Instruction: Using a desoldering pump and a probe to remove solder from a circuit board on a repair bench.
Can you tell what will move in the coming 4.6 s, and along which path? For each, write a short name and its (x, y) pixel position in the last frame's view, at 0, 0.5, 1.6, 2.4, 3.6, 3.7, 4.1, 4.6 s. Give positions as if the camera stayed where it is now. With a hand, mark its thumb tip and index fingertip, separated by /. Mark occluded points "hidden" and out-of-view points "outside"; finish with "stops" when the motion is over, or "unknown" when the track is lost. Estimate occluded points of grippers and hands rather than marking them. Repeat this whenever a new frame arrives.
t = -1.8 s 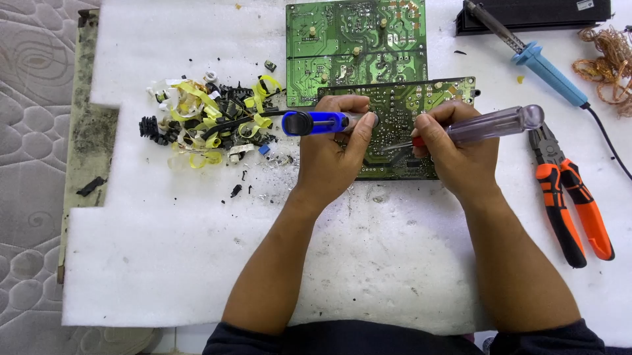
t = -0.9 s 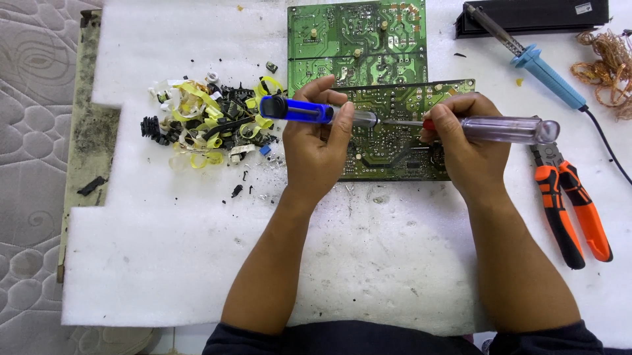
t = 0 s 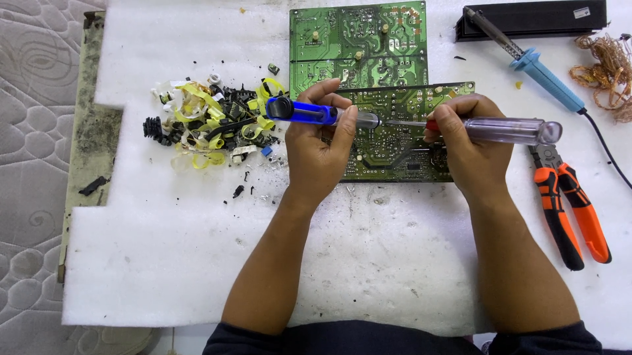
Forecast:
blue and silver desoldering pump: (322, 114) (326, 120) (332, 125) (335, 126) (337, 127) (337, 128) stops
clear-handled screwdriver probe: (476, 129) (473, 131) (484, 128) (454, 135) (476, 120) (474, 121) (456, 142) (464, 138)
left hand: (353, 110)/(339, 86) (361, 113)/(350, 90) (366, 118)/(361, 116) (366, 115)/(361, 115) (367, 117)/(362, 115) (368, 118)/(363, 114) stops
right hand: (439, 105)/(440, 116) (434, 108)/(436, 118) (444, 109)/(449, 110) (408, 132)/(419, 121) (440, 114)/(440, 110) (436, 113)/(436, 109) (415, 124)/(417, 115) (418, 122)/(418, 119)

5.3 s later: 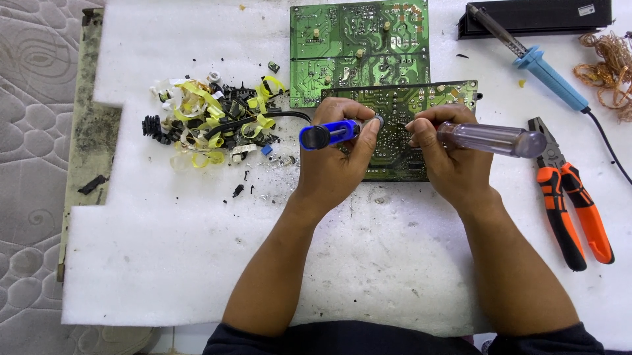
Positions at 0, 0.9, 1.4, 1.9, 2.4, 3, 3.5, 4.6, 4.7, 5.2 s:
blue and silver desoldering pump: (341, 131) (346, 138) (352, 146) stops
clear-handled screwdriver probe: (468, 136) (458, 145) (449, 159) (453, 155) (454, 154) (455, 154) (450, 159) (429, 178) stops
left hand: (375, 118)/(369, 115) (378, 122)/(374, 120) (386, 125)/(382, 125) stops
right hand: (421, 121)/(421, 119) (410, 125)/(413, 125) (400, 129)/(400, 133) (401, 127)/(402, 134) (405, 124)/(407, 128) (404, 124)/(405, 130) (398, 129)/(399, 134) (384, 146)/(387, 145) stops

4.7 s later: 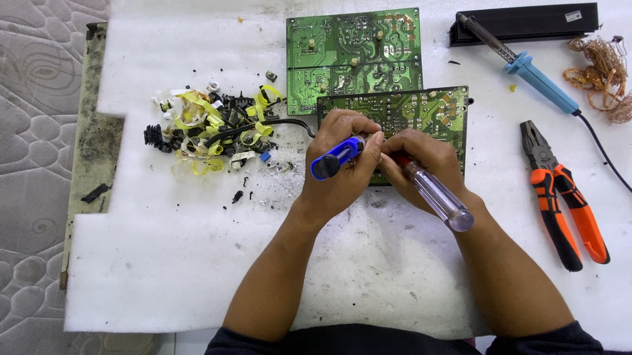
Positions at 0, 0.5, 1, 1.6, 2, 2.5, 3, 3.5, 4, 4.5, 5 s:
clear-handled screwdriver probe: (423, 181) (426, 180) (423, 183) (407, 191) (412, 189) (418, 184) (421, 184) (414, 183) (409, 186) (405, 189) (400, 191)
right hand: (380, 153)/(380, 152) (380, 151)/(381, 151) (379, 154)/(380, 153) (365, 170)/(380, 169) (370, 166)/(379, 164) (374, 159)/(376, 157) (376, 156)/(378, 154) (374, 156)/(378, 155) (372, 160)/(377, 157) (371, 163)/(382, 164) (372, 171)/(382, 166)

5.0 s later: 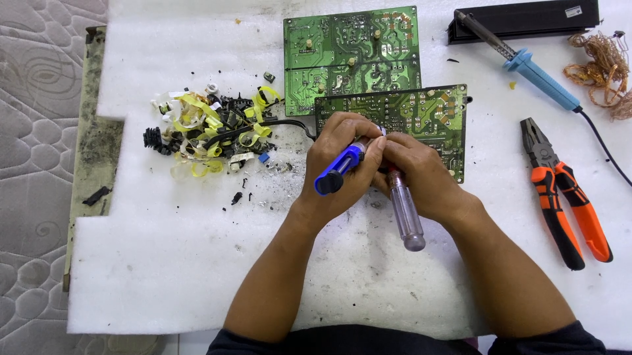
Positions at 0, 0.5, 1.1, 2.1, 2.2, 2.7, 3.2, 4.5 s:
blue and silver desoldering pump: (348, 161) (347, 161) (350, 165) (354, 174) stops

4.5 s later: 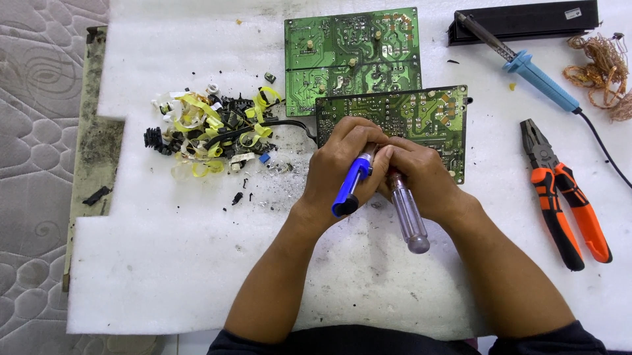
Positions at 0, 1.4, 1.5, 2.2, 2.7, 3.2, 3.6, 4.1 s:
blue and silver desoldering pump: (357, 175) (356, 174) (356, 173) (342, 160) stops
left hand: (388, 148)/(384, 146) (390, 147)/(386, 145) (389, 148)/(384, 144) (374, 135)/(368, 124) (372, 131)/(369, 127) (373, 132)/(369, 130) stops
right hand: (373, 168)/(390, 175) (371, 168)/(390, 175) (373, 166)/(390, 176) (371, 163)/(378, 162) (367, 166)/(373, 163) stops

